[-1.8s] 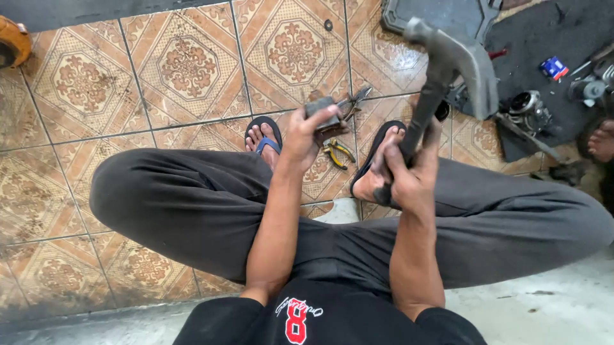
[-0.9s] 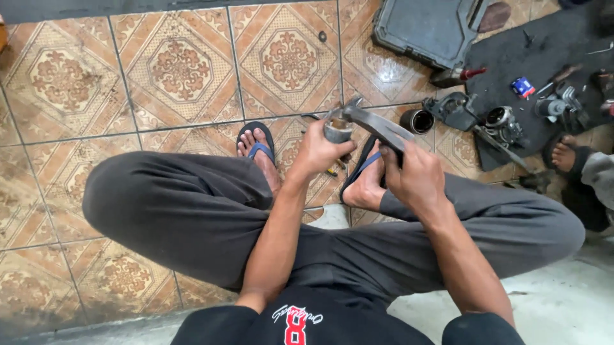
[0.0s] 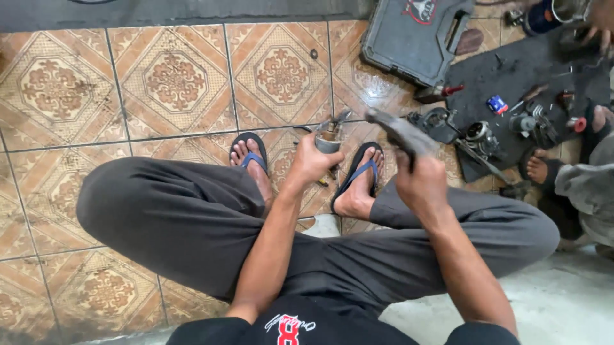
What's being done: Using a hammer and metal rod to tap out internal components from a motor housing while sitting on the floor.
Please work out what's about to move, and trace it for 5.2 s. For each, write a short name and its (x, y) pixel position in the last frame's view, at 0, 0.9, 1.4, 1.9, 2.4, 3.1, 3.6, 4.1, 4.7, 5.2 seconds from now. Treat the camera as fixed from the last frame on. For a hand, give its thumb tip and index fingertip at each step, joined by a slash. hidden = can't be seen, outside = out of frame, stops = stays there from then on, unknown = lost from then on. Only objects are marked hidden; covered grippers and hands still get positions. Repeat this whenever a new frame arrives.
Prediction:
claw hammer with black handle: (403, 137) (471, 159) (437, 123) (422, 128) (380, 146) (375, 131) (391, 143) (427, 186) (402, 130) (359, 150)
cylindrical metal motor housing: (328, 141) (333, 144) (349, 159) (339, 151) (337, 147) (337, 139) (328, 144) (339, 145) (342, 153) (327, 140)
left hand: (348, 156)/(337, 149) (348, 158)/(342, 156) (352, 146)/(353, 146) (362, 158)/(351, 151) (355, 159)/(346, 161) (357, 147)/(344, 138) (349, 154)/(336, 145) (357, 156)/(340, 147) (361, 161)/(347, 146) (323, 118)/(331, 124)
right hand: (392, 151)/(400, 168) (451, 171)/(447, 168) (430, 141)/(422, 150) (419, 147)/(410, 162) (372, 158)/(383, 164) (377, 153)/(388, 155) (389, 156)/(399, 156) (411, 182)/(411, 187) (393, 148)/(404, 158) (358, 164)/(368, 173)

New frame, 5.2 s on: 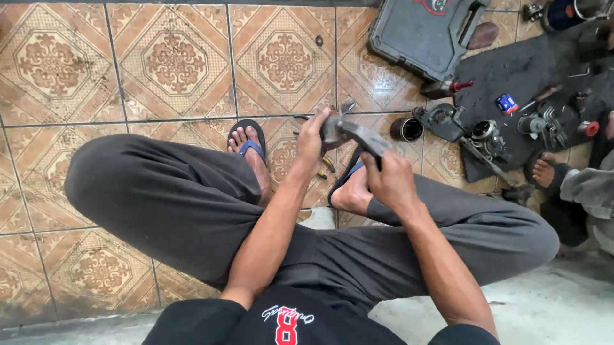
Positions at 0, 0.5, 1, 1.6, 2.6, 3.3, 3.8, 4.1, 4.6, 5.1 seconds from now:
claw hammer with black handle: (365, 140) (360, 145) (378, 144) (434, 184) (351, 156) (414, 204) (412, 201) (351, 163) (403, 146) (375, 144)
cylindrical metal motor housing: (332, 129) (326, 130) (329, 131) (326, 116) (317, 131) (293, 115) (289, 124) (283, 123) (316, 123) (336, 142)
left hand: (329, 106)/(337, 113) (311, 101)/(329, 113) (322, 98)/(337, 112) (300, 83)/(334, 101) (281, 107)/(316, 111) (257, 98)/(292, 95) (244, 100)/(295, 103) (244, 104)/(288, 106) (326, 124)/(328, 109) (349, 153)/(331, 114)
right hand: (363, 155)/(373, 164) (362, 161)/(368, 171) (374, 161)/(371, 169) (407, 172)/(401, 175) (361, 160)/(363, 160) (391, 206)/(384, 196) (398, 206)/(388, 195) (341, 173)/(345, 177) (391, 160)/(383, 174) (373, 161)/(381, 168)

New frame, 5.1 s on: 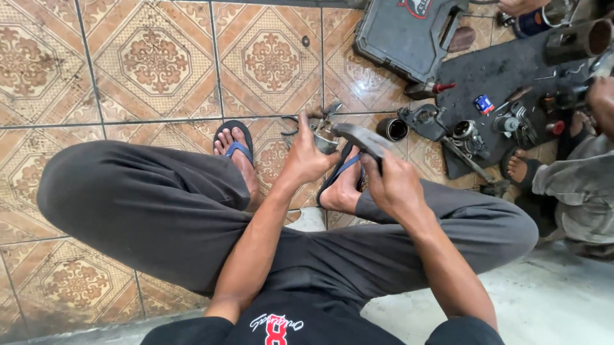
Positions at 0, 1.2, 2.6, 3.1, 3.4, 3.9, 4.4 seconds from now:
claw hammer with black handle: (365, 142) (373, 133) (370, 160) (372, 126) (371, 138) (422, 133) (380, 122)
cylindrical metal motor housing: (325, 140) (324, 140) (330, 133) (326, 139) (326, 134) (328, 127) (321, 121)
left hand: (339, 151)/(320, 112) (349, 153)/(312, 109) (346, 149)/(323, 100) (347, 150)/(317, 107) (346, 151)/(319, 108) (346, 152)/(312, 105) (341, 137)/(309, 103)
right hand: (363, 159)/(371, 166) (373, 148)/(383, 161) (369, 174)/(380, 178) (375, 142)/(384, 145) (372, 156)/(379, 148) (403, 148)/(400, 153) (377, 137)/(378, 146)

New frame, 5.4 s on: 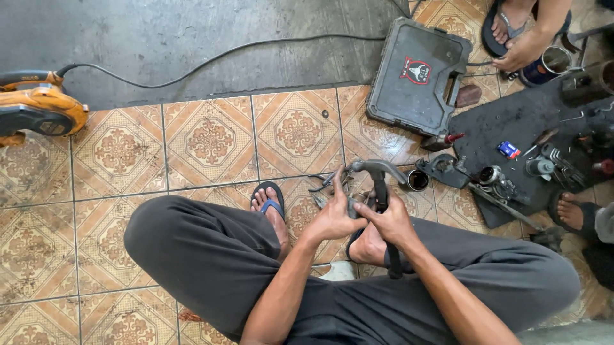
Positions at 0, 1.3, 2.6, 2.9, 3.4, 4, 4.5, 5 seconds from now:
claw hammer with black handle: (382, 194) (371, 194) (386, 231) (404, 220) (375, 196) (362, 220) (404, 210) (380, 198)
cylindrical metal motor housing: (351, 203) (331, 194) (333, 204) (328, 204) (331, 211) (334, 215) (323, 207) (326, 214)
left hand: (364, 218)/(342, 167) (344, 206)/(339, 205) (346, 211)/(341, 208) (346, 219)/(339, 214) (345, 226)/(339, 222) (349, 221)/(341, 208) (339, 223)/(333, 215) (345, 224)/(337, 210)
right hand: (355, 206)/(370, 199) (364, 204)/(371, 207) (375, 218)/(386, 226) (387, 217)/(383, 206) (372, 214)/(383, 219) (373, 236)/(387, 239) (384, 222)/(379, 207) (377, 207)/(379, 205)

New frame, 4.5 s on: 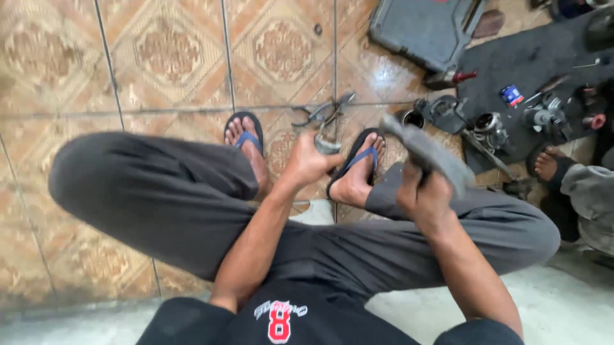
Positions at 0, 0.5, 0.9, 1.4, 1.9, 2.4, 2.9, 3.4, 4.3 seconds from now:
claw hammer with black handle: (426, 157) (398, 140) (400, 141) (403, 142) (403, 144) (408, 144) (429, 153) (421, 154) (417, 159)
cylindrical metal motor housing: (327, 144) (331, 153) (348, 166) (357, 170) (360, 168) (365, 172) (355, 178) stops
left hand: (345, 164)/(338, 154) (353, 167)/(344, 148) (361, 188)/(359, 160) (366, 193)/(367, 165) (371, 188)/(369, 164) (380, 190)/(378, 165) (375, 181)/(370, 163) stops
right hand: (399, 168)/(396, 151) (393, 150)/(396, 148) (352, 172)/(378, 158) (360, 168)/(387, 161) (357, 169)/(378, 162) (368, 171)/(387, 163) (377, 181)/(408, 170) (381, 187)/(406, 169) (383, 188)/(402, 174)

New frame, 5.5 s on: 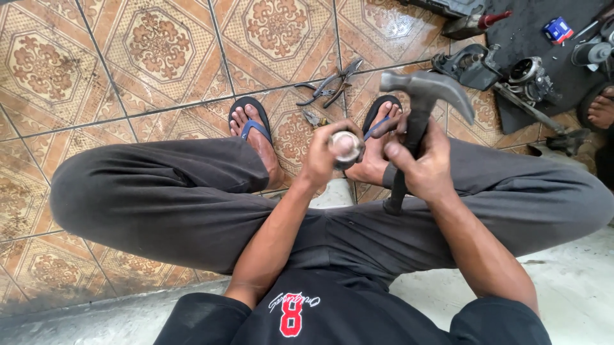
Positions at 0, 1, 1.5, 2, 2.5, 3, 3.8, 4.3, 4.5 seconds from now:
claw hammer with black handle: (417, 122) (416, 118) (412, 120) (412, 119) (410, 118) (407, 118) (404, 120) (402, 118) (398, 122)
cylindrical metal motor housing: (345, 149) (325, 135) (321, 135) (316, 134) (311, 131) (309, 128) (311, 133) (305, 118) (308, 117)
left hand: (354, 146)/(362, 144) (304, 99)/(336, 122) (302, 107)/(331, 122) (292, 106)/(327, 119) (286, 108)/(317, 113) (280, 105)/(313, 109) (284, 106)/(318, 114) (277, 95)/(309, 101) (276, 94)/(312, 98)
right hand: (387, 145)/(399, 131) (396, 130)/(400, 124) (391, 131)/(396, 124) (390, 128)/(395, 122) (388, 127)/(394, 122) (385, 128)/(392, 125) (381, 130)/(388, 126) (398, 118)/(391, 124) (404, 129)/(384, 133)

